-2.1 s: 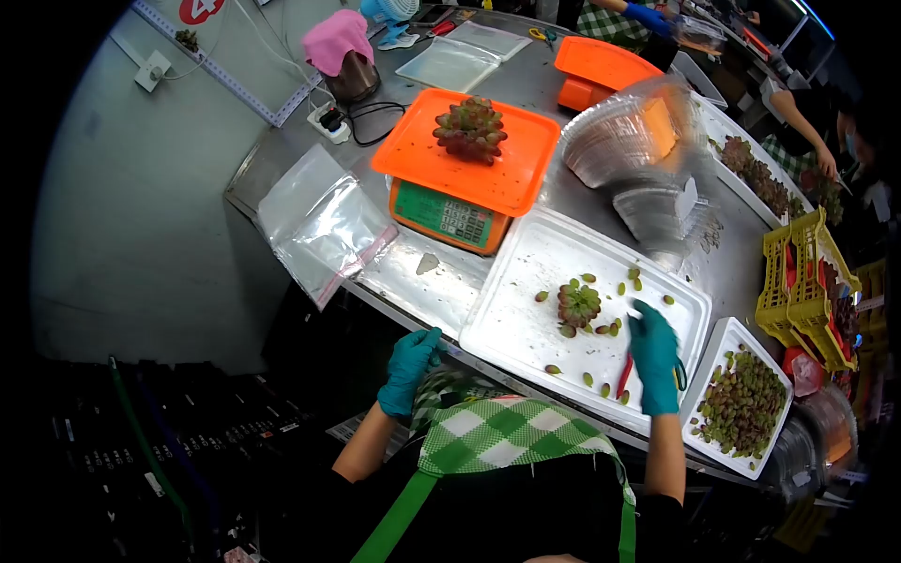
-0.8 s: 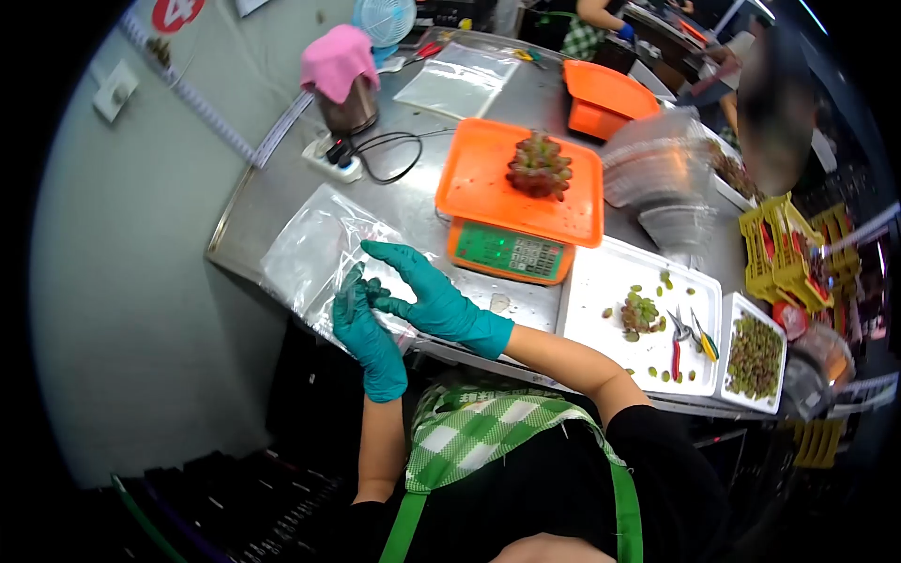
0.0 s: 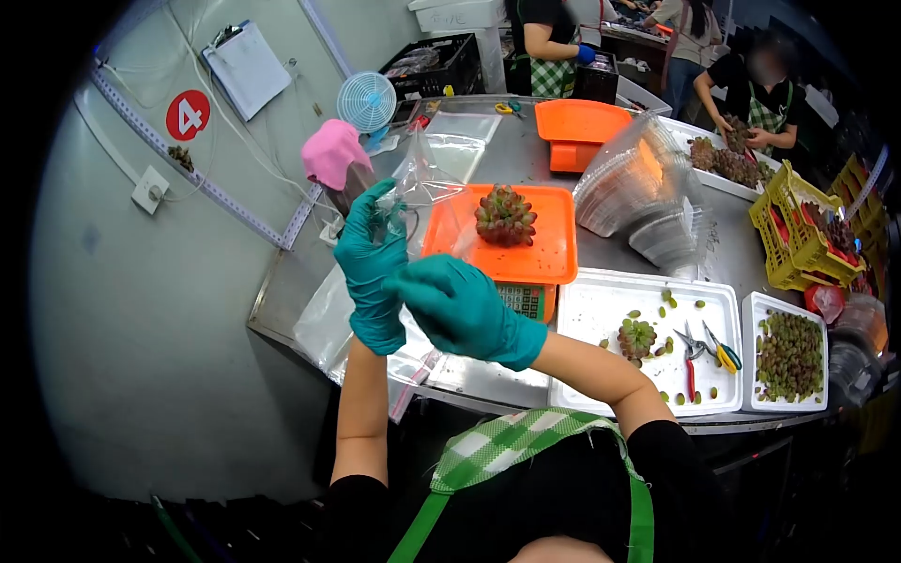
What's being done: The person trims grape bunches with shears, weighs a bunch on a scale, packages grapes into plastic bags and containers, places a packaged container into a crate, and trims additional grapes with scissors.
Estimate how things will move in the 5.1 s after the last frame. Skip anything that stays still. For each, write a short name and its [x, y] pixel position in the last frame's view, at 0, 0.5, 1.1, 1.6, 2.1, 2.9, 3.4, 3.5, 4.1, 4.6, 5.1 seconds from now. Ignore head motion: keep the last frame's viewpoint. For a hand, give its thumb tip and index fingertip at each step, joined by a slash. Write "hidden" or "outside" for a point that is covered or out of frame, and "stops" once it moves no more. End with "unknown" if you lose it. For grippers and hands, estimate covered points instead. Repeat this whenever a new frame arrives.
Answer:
red-green grape bunch: [505, 217] [505, 217] [505, 217] [505, 217] [505, 217] [505, 217] [504, 214] [513, 215] [652, 276] [785, 348] [699, 342]
clear plastic bag: [415, 197] [498, 135] [500, 96] [481, 88] [485, 120] [410, 142] [425, 164] [427, 160] [579, 90] [687, 244] [722, 245]
left hand: [398, 220]/[383, 189] [510, 241]/[502, 208] [454, 205]/[441, 179] [442, 183]/[421, 159] [418, 161]/[398, 141] [431, 185]/[440, 175] [476, 183]/[496, 181] [483, 178]/[502, 175] [542, 143]/[545, 122] [672, 263]/[686, 231] [715, 279]/[704, 264]
right hand: [424, 300]/[391, 285] [493, 129]/[505, 109] [478, 75]/[497, 41] [450, 116]/[467, 65] [477, 138]/[534, 75] [523, 214]/[548, 189] [518, 196]/[526, 191] [537, 196]/[533, 194] [622, 279]/[644, 245] [719, 359]/[758, 315] [750, 354]/[722, 322]

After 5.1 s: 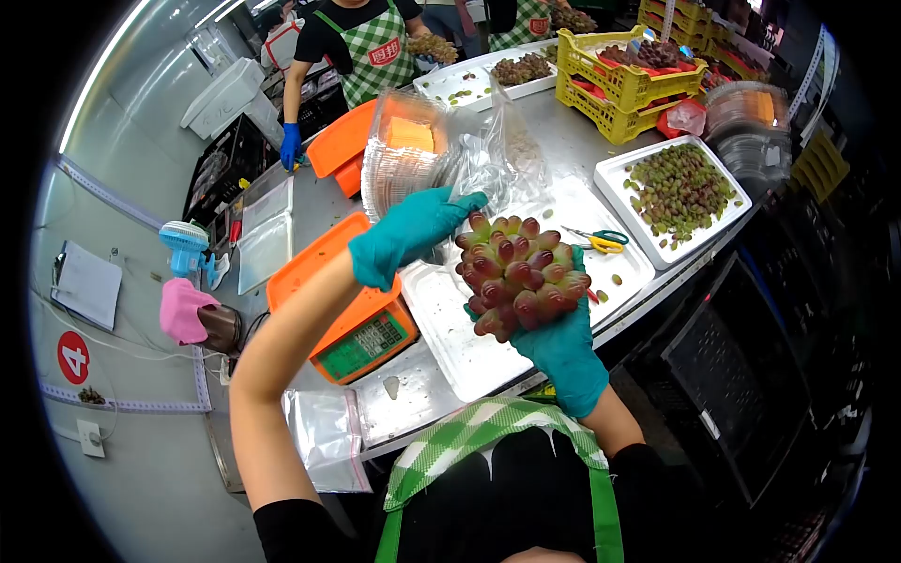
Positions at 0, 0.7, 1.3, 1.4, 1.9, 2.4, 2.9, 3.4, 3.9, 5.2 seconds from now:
red-green grape bunch: [520, 273] [490, 249] [477, 237] [477, 238] [463, 231] [471, 221] [478, 219] [483, 203] [479, 175] [334, 312]
clear plastic bag: [496, 162] [423, 167] [442, 156] [442, 159] [442, 164] [474, 164] [478, 154] [483, 194] [477, 171] [356, 289]
left hand: [477, 212]/[471, 201] [430, 261]/[428, 206] [488, 293]/[519, 251] [492, 295]/[517, 258] [511, 310]/[539, 273] [532, 338]/[559, 300] [447, 284]/[418, 245] [481, 350]/[490, 329] [480, 307]/[489, 270] [338, 304]/[341, 273]
right hand: [575, 251]/[520, 244] [531, 253]/[509, 226] [520, 247]/[493, 231] [518, 250]/[486, 238] [509, 237]/[468, 230] [524, 220]/[478, 215] [528, 214]/[465, 206] [492, 222]/[483, 210] [501, 179]/[494, 166] [445, 245]/[416, 190]

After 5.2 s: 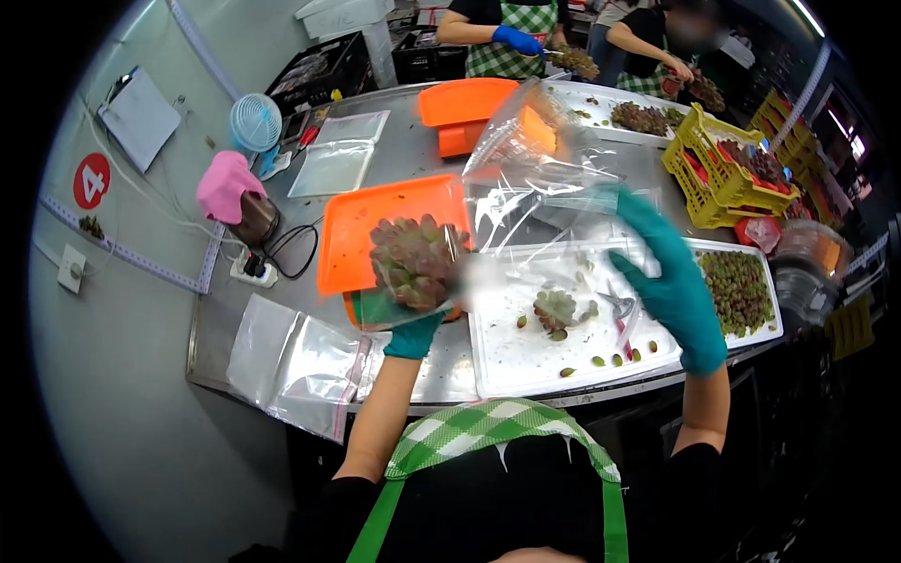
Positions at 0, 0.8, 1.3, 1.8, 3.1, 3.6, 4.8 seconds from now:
red-green grape bunch: [417, 262] [436, 269] [451, 274] [464, 279] [492, 326] [413, 316] hidden
clear plastic bag: [472, 253] [479, 262] [499, 274] [482, 274] [491, 320] [418, 307] hidden
clear clamshell container with label: [556, 144] [556, 144] [556, 144] [556, 144] [556, 144] [560, 140] [536, 48]
right hand: [608, 262]/[609, 202] [574, 266]/[570, 251] [589, 294]/[569, 246] [537, 264]/[535, 231] [528, 282]/[496, 294] [498, 128]/[519, 124] [519, 81]/[520, 77]

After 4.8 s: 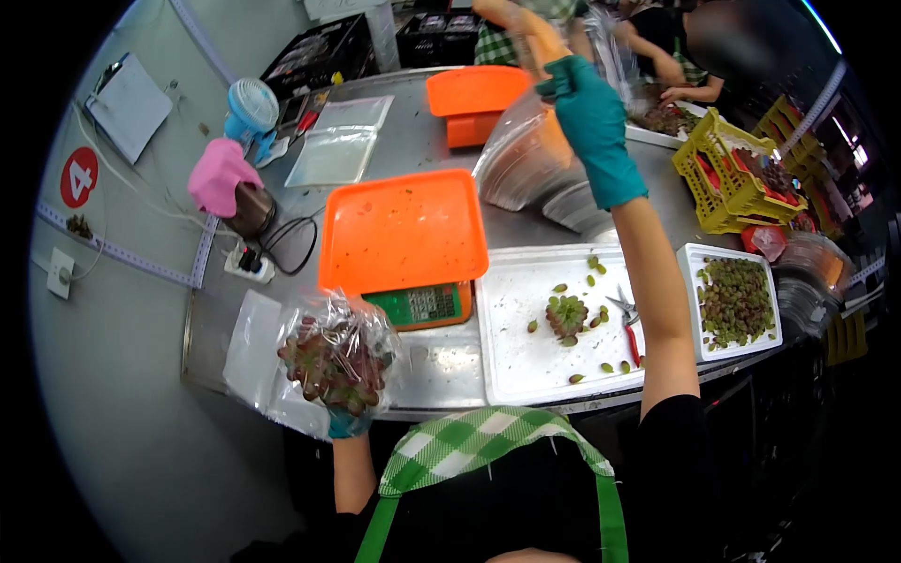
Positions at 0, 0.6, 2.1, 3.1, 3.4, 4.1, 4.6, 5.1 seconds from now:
red-green grape bunch: hidden hidden [384, 223] [371, 233] [371, 233] [387, 236] [544, 314] [694, 498]
clear plastic bag: hidden hidden [384, 216] [368, 230] [368, 230] [385, 237] [564, 333] hidden
clear clamshell container with label: [563, 42] [396, 210] [392, 205] [385, 190] [378, 232] [390, 233] [540, 311] [699, 504]
right hand: [554, 80]/[554, 75] [426, 260]/[414, 236] [408, 255]/[414, 176] [445, 140]/[422, 164] [412, 224]/[405, 201] [444, 262]/[445, 259] [572, 360]/[563, 350] [674, 539]/[674, 516]

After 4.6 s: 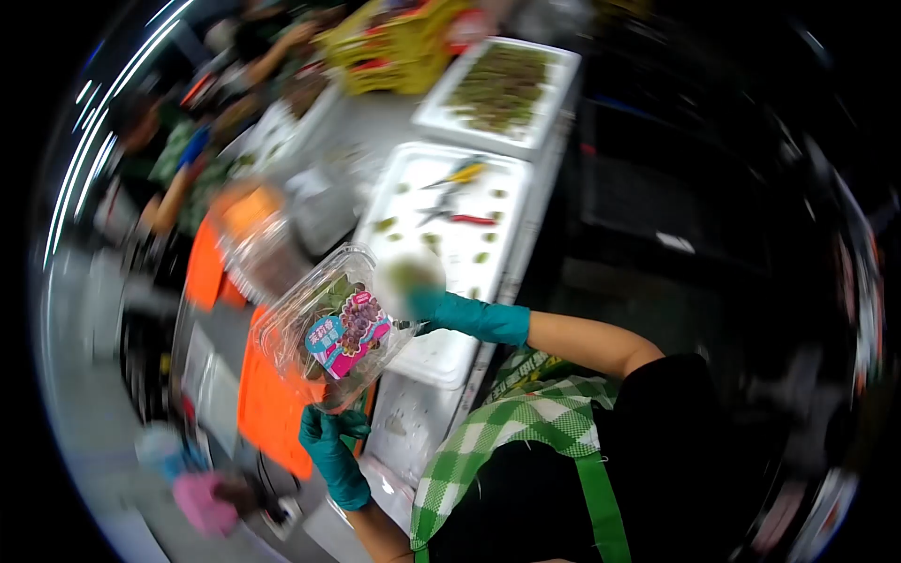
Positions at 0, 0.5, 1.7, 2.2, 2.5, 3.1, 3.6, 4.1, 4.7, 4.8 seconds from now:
red-green grape bunch: [335, 328] [669, 217] [709, 192] [709, 192] hidden hidden hidden hidden hidden hidden
clear clamshell container with label: [335, 328] [677, 215] [710, 197] stops
red paper wrapper: hidden hidden hidden hidden [390, 14] [388, 32] [380, 20] [374, 25] [376, 3] outside
left hand: [326, 406]/[334, 405] [611, 265]/[613, 244] [592, 209]/[591, 188] [470, 247]/[464, 236] [445, 211]/[438, 202] [425, 187]/[416, 179] [425, 207]/[416, 193] [426, 194]/[417, 182] [421, 172]/[416, 160] [419, 158]/[411, 148]
right hand: [407, 313]/[402, 313] [707, 258]/[680, 247] [620, 154]/[616, 147] [450, 145]/[439, 138] [413, 14]/[407, 2] [401, 28]/[373, 11] [375, 6]/outside [367, 32]/[367, 14] outside outside

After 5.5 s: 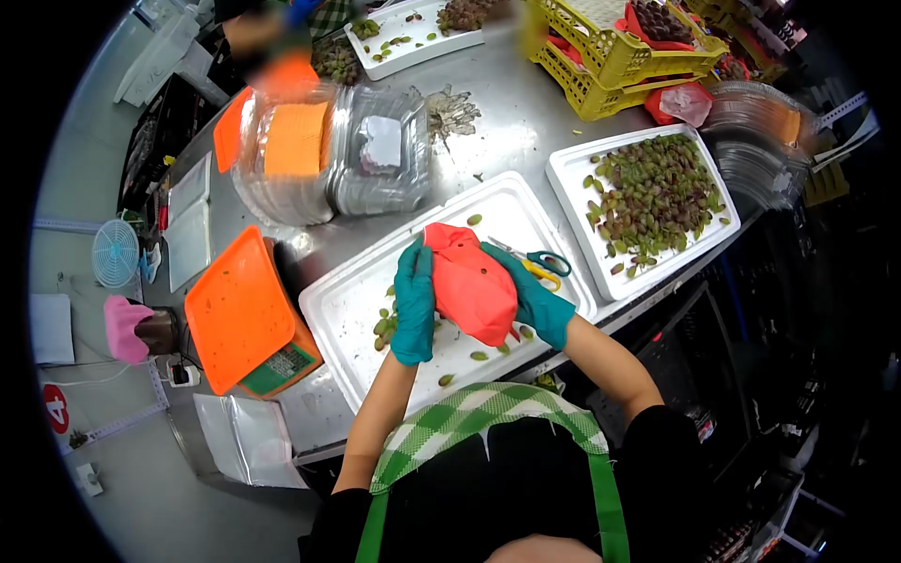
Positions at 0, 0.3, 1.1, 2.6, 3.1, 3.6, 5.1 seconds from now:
red paper wrapper: [469, 283] [471, 290] [684, 108] [627, 131] stops
large red grape bunch: [613, 15] [613, 15] [613, 15] [423, 301] [430, 304] [415, 300] [399, 304]
left hand: [431, 248]/[426, 234] [426, 261]/[428, 245] [458, 342]/[462, 328] [379, 322]/[410, 282] [382, 313]/[419, 278] [367, 313]/[403, 275] [345, 320]/[383, 280]
right hand: [488, 245]/[462, 250] [489, 254]/[459, 251] [721, 132]/[708, 127] [433, 329]/[442, 270] [462, 308]/[451, 276] [436, 343]/[428, 306] [429, 349]/[414, 322]

